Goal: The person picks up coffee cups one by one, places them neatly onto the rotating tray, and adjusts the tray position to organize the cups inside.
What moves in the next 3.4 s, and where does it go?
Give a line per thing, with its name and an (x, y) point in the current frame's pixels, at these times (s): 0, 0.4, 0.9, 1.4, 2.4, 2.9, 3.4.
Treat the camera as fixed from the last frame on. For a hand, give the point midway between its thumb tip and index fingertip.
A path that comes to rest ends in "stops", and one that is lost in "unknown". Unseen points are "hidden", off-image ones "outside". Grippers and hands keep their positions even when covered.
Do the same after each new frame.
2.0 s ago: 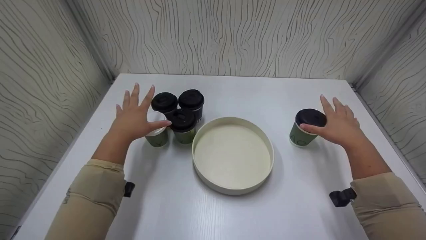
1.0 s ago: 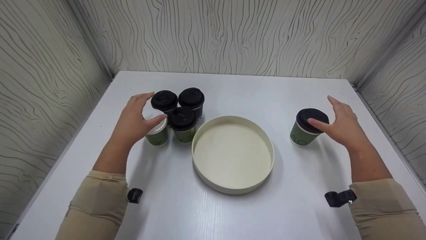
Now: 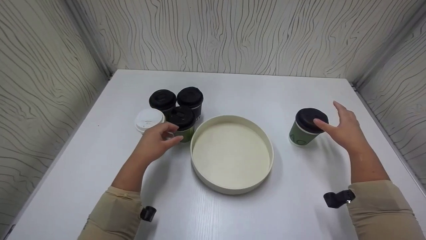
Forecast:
left hand: (186, 140) (193, 149) (197, 152) stops
right hand: (329, 116) (331, 115) (328, 116) (326, 119) (319, 128) stops

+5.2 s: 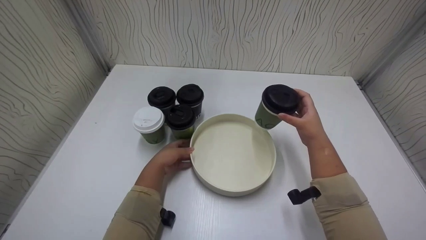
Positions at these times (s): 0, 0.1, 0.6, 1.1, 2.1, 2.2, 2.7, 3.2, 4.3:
green paper cup with dark navy-black lid: (276, 107) (271, 106) (257, 108) (247, 112) (242, 119) stops
right hand: (288, 109) (285, 108) (268, 111) (259, 112) (252, 120) (252, 120) (253, 119) (267, 114) (284, 135)

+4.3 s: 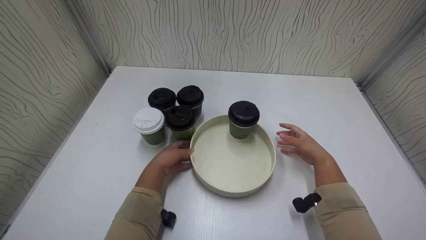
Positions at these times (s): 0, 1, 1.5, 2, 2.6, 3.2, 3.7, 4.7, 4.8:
left hand: (200, 153) (200, 153) (198, 154) (191, 155) (183, 144) (157, 123) (141, 116) (143, 124) (144, 124)
right hand: (284, 136) (273, 155) stops

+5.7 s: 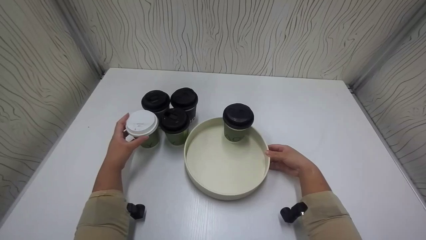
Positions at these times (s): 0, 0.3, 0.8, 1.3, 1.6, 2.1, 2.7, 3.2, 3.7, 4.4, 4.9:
green paper cup with white lid: (144, 129) (145, 129) (145, 129) (145, 129) (143, 128) (141, 131) (150, 135) (165, 137) (186, 134) (202, 132) (209, 135)
left hand: (144, 130) (146, 130) (147, 131) (148, 130) (146, 130) (143, 132) (152, 136) (168, 139) (187, 135) (205, 133) (212, 136)

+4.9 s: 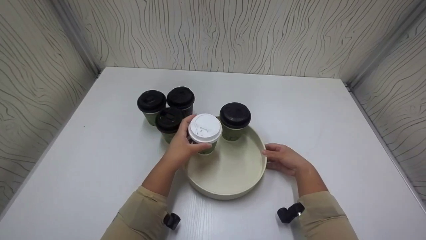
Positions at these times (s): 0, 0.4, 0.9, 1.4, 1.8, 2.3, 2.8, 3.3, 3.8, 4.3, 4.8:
left hand: (209, 135) (209, 136) (207, 132) (207, 130) (207, 130) (205, 133) (200, 138) (193, 143) (176, 140) (164, 130) (161, 125)

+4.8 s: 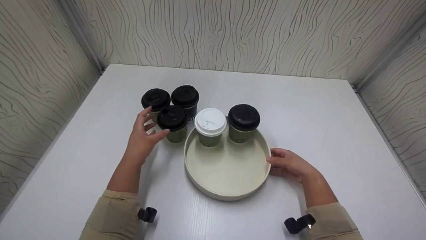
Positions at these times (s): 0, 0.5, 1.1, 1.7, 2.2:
left hand: (166, 124) (171, 124) (174, 125) stops
right hand: (269, 162) (269, 164) (269, 164) (268, 154) (266, 146)

